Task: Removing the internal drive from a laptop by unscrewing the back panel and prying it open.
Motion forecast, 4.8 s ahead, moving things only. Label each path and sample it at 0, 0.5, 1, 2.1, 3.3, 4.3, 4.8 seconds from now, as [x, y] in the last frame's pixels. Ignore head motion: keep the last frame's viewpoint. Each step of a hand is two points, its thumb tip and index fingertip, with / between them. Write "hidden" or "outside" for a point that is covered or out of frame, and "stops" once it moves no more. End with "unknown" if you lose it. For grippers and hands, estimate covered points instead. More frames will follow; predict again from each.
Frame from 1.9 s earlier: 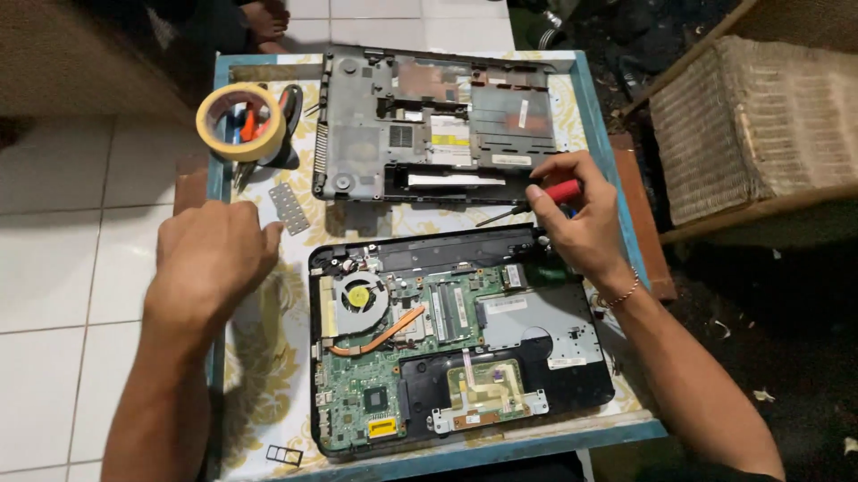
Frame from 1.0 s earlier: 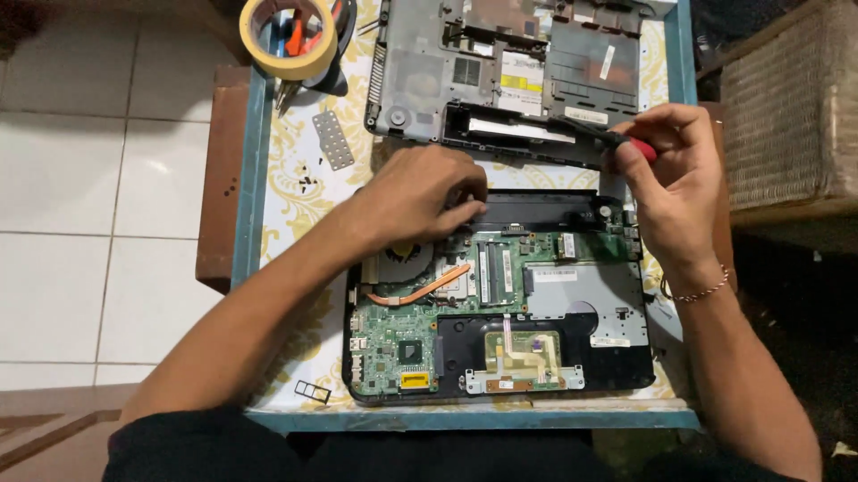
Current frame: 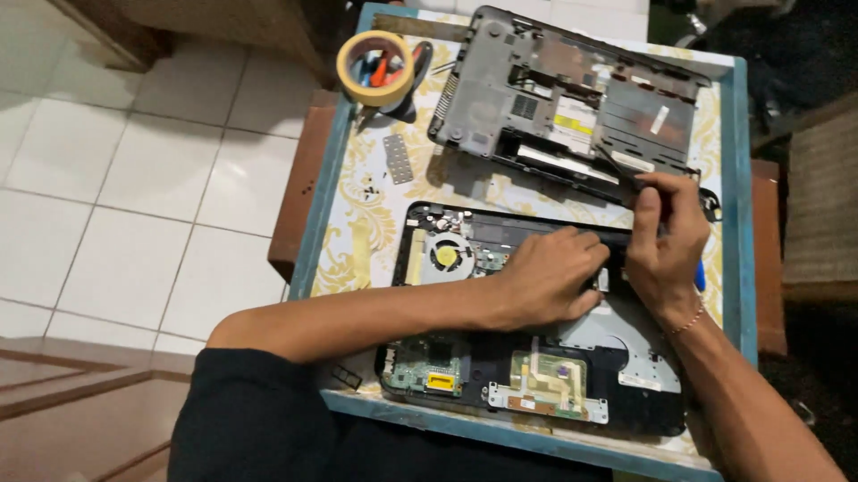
red-handled screwdriver: [630, 174] [660, 177] [657, 173] [660, 174] [515, 271] hidden hidden
small wireless card with white label: [602, 280] hidden hidden [396, 155] stops
left hand: [599, 294]/[590, 270] [453, 201]/[460, 195] [387, 165]/[400, 147] [503, 201]/[503, 198] [481, 212]/[460, 206] [481, 215]/[444, 206] [482, 214]/[445, 204]
right hand: [652, 193]/[642, 182] [677, 188]/[670, 178] [674, 184]/[668, 176] [654, 190]/[672, 174] [519, 284]/[531, 260] [450, 288]/[491, 272] [451, 305]/[467, 277]

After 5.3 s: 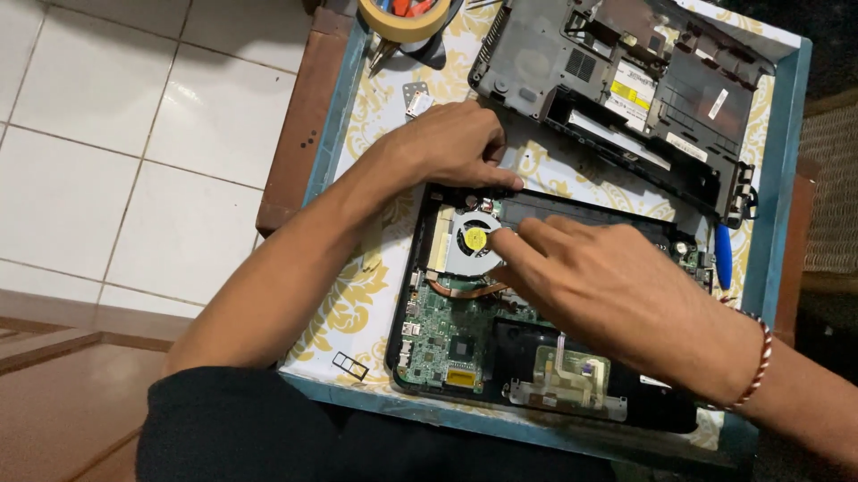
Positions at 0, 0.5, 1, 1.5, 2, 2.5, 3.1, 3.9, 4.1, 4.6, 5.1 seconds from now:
red-handled screwdriver: hidden hidden hidden [519, 265] hidden hidden [605, 236] [621, 241] [616, 243] [626, 238] [618, 239]
left hand: [521, 188]/[477, 173] [516, 186]/[477, 171] [519, 187]/[474, 172] [518, 187]/[474, 173] [519, 187]/[474, 172] [520, 187]/[473, 171] [518, 176]/[488, 166] [513, 263]/[497, 266] [501, 266]/[499, 264] [500, 275]/[515, 265] [493, 271]/[512, 259]
right hand: [507, 285]/[519, 259] [529, 282]/[507, 280] [515, 280]/[517, 254] [501, 288]/[523, 253] [541, 306]/[514, 262] [520, 276]/[530, 261] [612, 246]/[620, 217] [625, 245]/[647, 219] [621, 248]/[638, 222] [632, 243]/[653, 219] [628, 243]/[643, 221]

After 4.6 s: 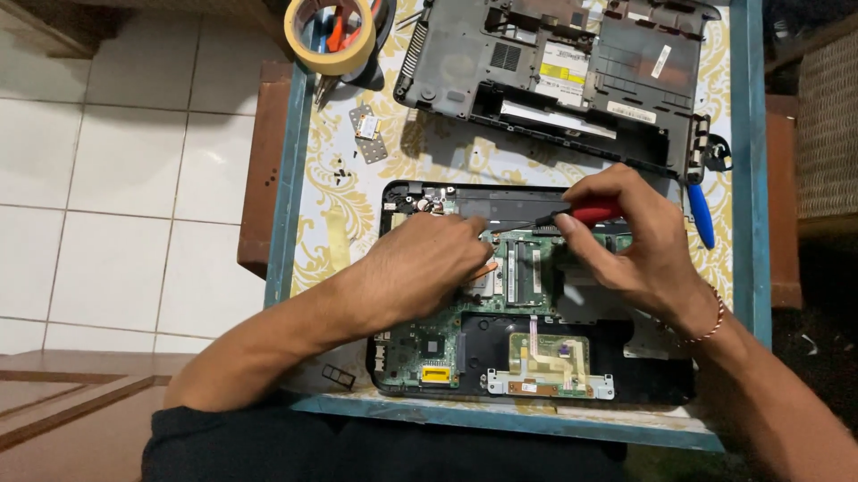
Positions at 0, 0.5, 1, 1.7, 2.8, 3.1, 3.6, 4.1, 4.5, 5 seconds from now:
red-handled screwdriver: [556, 217] [551, 219] [549, 220] [549, 216] [545, 214] [538, 219] [541, 213] [542, 212] [549, 209] [551, 209]
left hand: [453, 273]/[466, 260] [445, 269]/[462, 256] [435, 270]/[448, 258] [455, 262]/[440, 276] [447, 271]/[451, 261] [457, 267]/[455, 257] [441, 283]/[460, 259] [430, 272]/[454, 254] [342, 160]/[365, 139] [338, 171]/[350, 165]
right hand: [564, 221]/[577, 194] [562, 221]/[569, 198] [557, 222]/[564, 198] [556, 223]/[562, 198] [554, 220]/[559, 195] [547, 221]/[548, 200] [550, 218]/[554, 193] [551, 219]/[553, 196] [556, 214]/[559, 187] [559, 213]/[568, 185]

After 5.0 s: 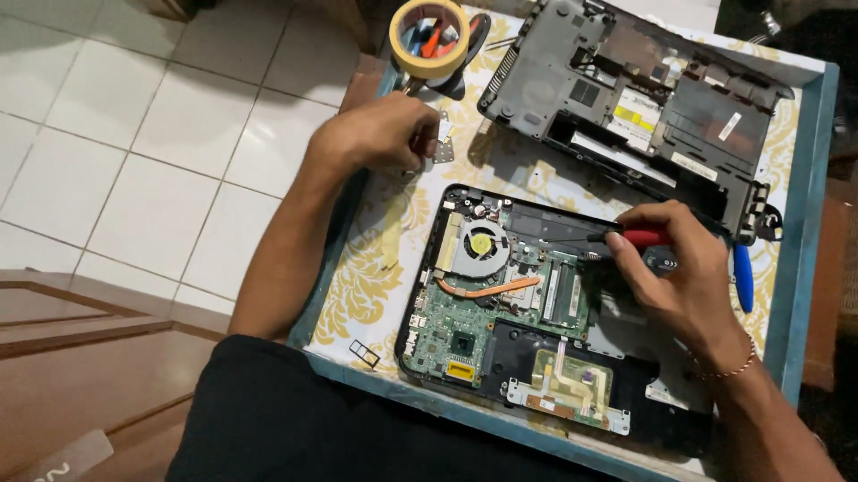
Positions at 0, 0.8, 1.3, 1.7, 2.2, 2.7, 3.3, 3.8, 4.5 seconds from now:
red-handled screwdriver: [606, 237] [507, 193] [488, 194] hidden hidden hidden hidden hidden hidden
left hand: [408, 163]/[421, 159] [464, 195]/[472, 187] [456, 196]/[467, 185] [449, 181]/[463, 182] [455, 213]/[454, 180] [456, 213]/[490, 174] [449, 196]/[493, 173] [449, 202]/[459, 178] [451, 211]/[476, 182]
right hand: [613, 243]/[628, 218] [511, 201]/[512, 169] [491, 211]/[480, 187] [487, 187]/[492, 190] [504, 190]/[457, 195] [481, 196]/[449, 185] [490, 195]/[451, 191] [468, 190]/[462, 176] [488, 195]/[447, 191]

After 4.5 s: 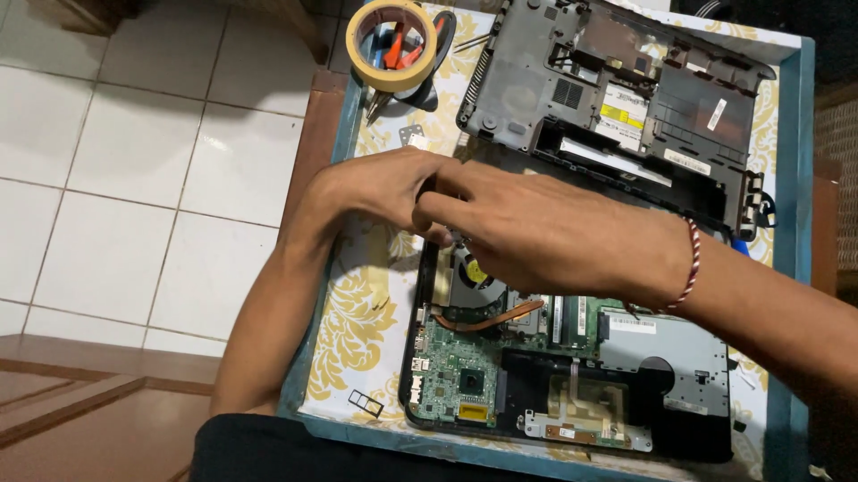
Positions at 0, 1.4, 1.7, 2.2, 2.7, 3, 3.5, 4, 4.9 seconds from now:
red-handled screwdriver: hidden hidden hidden hidden hidden hidden [527, 176] [612, 202] [537, 213]
left hand: [444, 242]/[465, 205] [455, 248]/[440, 205] [455, 248]/[439, 205] [449, 244]/[468, 191] [453, 244]/[441, 202] [455, 246]/[433, 205] [465, 208]/[462, 203] [378, 189]/[383, 185] [466, 207]/[459, 204]
right hand: [488, 232]/[442, 233] [448, 232]/[476, 216] [441, 235]/[452, 199] [476, 228]/[433, 209] [454, 251]/[438, 205] [481, 227]/[445, 199] [528, 192]/[511, 148] [610, 215]/[618, 179] [542, 234]/[521, 201]

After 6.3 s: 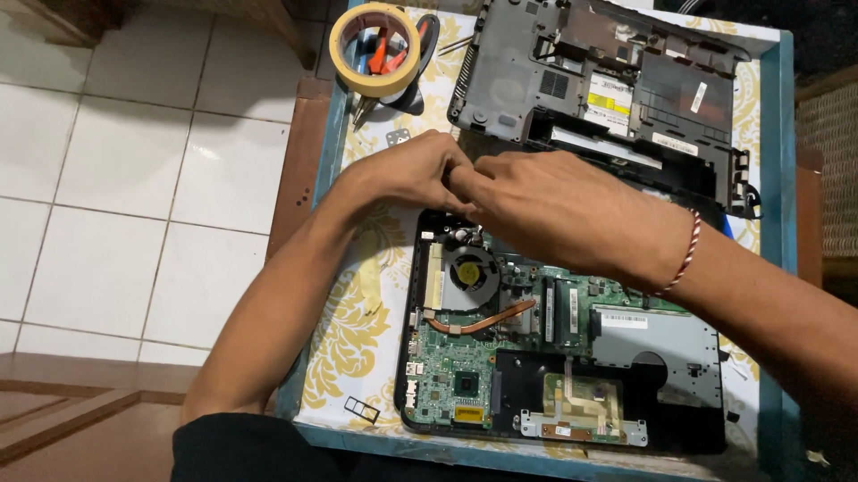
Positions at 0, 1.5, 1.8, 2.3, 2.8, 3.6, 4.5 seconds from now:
left hand: [470, 217]/[472, 208] [482, 148]/[503, 142] [488, 162]/[510, 143] [487, 154]/[511, 128] [480, 163]/[451, 177] [487, 236]/[473, 228] [484, 218]/[490, 216]
right hand: [478, 210]/[489, 209] [506, 218]/[478, 190] [502, 218]/[474, 189] [499, 197]/[477, 184] [501, 193]/[492, 174] [498, 218]/[492, 203] [522, 216]/[508, 187]

